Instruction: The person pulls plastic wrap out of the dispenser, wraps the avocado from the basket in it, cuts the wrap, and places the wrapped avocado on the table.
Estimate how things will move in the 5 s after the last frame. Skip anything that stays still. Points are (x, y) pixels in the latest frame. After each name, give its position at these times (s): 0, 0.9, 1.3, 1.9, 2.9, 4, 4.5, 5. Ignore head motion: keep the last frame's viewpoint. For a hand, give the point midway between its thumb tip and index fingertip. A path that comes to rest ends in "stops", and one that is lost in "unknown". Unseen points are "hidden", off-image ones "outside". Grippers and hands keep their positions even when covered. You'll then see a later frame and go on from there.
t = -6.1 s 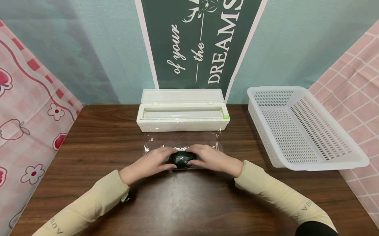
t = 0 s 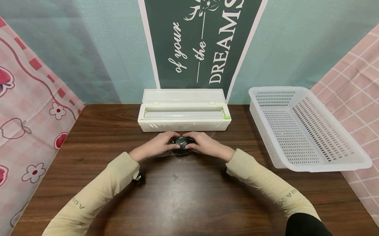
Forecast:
clear plastic wrap sheet: (182, 140) (183, 140) (184, 140) (208, 146) stops
left hand: (183, 141) (184, 143) (185, 142) (191, 136) (203, 124) (215, 110) (220, 108) (225, 109)
right hand: (187, 142) (187, 142) (190, 139) (203, 128) (221, 117) (227, 116) stops

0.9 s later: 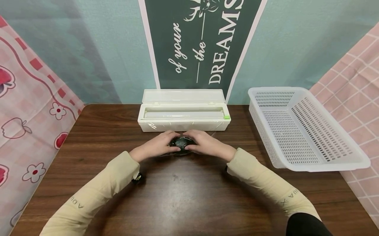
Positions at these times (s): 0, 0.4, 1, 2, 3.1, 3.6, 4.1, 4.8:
clear plastic wrap sheet: (182, 140) (183, 140) (208, 146) stops
left hand: (184, 143) (185, 142) (191, 136) (203, 124) (215, 110) (220, 108) (225, 109) (231, 112)
right hand: (187, 142) (190, 139) (202, 128) (221, 117) (227, 116) stops

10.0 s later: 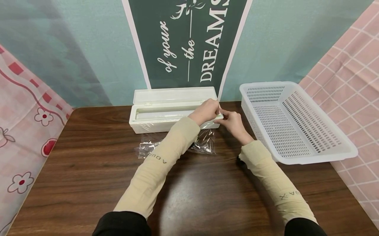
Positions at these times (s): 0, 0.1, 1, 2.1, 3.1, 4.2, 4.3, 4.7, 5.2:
green slide cutter: (219, 115) (219, 115) hidden (209, 117) (205, 117) (200, 117) (200, 117) (197, 117) (194, 117)
left hand: (218, 114) (218, 114) (213, 115) (211, 116) (207, 115) (202, 116) (201, 116) (200, 116) (198, 116)

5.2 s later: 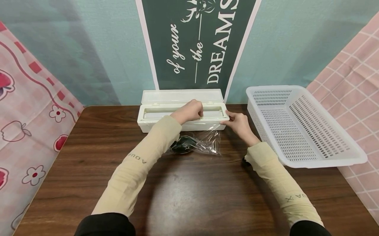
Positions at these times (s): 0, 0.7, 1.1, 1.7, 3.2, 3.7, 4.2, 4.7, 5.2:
green slide cutter: (201, 117) (196, 117) (194, 117) (190, 117) (186, 117) (181, 117) (176, 115) (173, 116) (171, 116)
left hand: (204, 116) (199, 116) (197, 116) (193, 116) (189, 117) (184, 116) (179, 115) (176, 116) (174, 116)

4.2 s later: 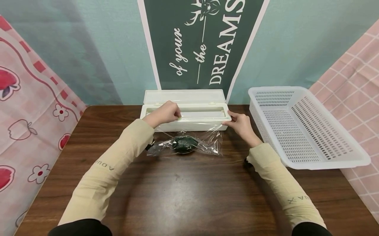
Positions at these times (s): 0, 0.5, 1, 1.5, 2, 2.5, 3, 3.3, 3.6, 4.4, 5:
green slide cutter: (179, 118) (176, 119) (174, 119) (171, 119) (171, 119) (170, 120) (167, 121) (166, 120) (165, 120) (163, 120) (157, 120)
left hand: (182, 118) (179, 118) (177, 119) (175, 119) (174, 120) (172, 120) (169, 120) (169, 120) (168, 120) (165, 120) (159, 121)

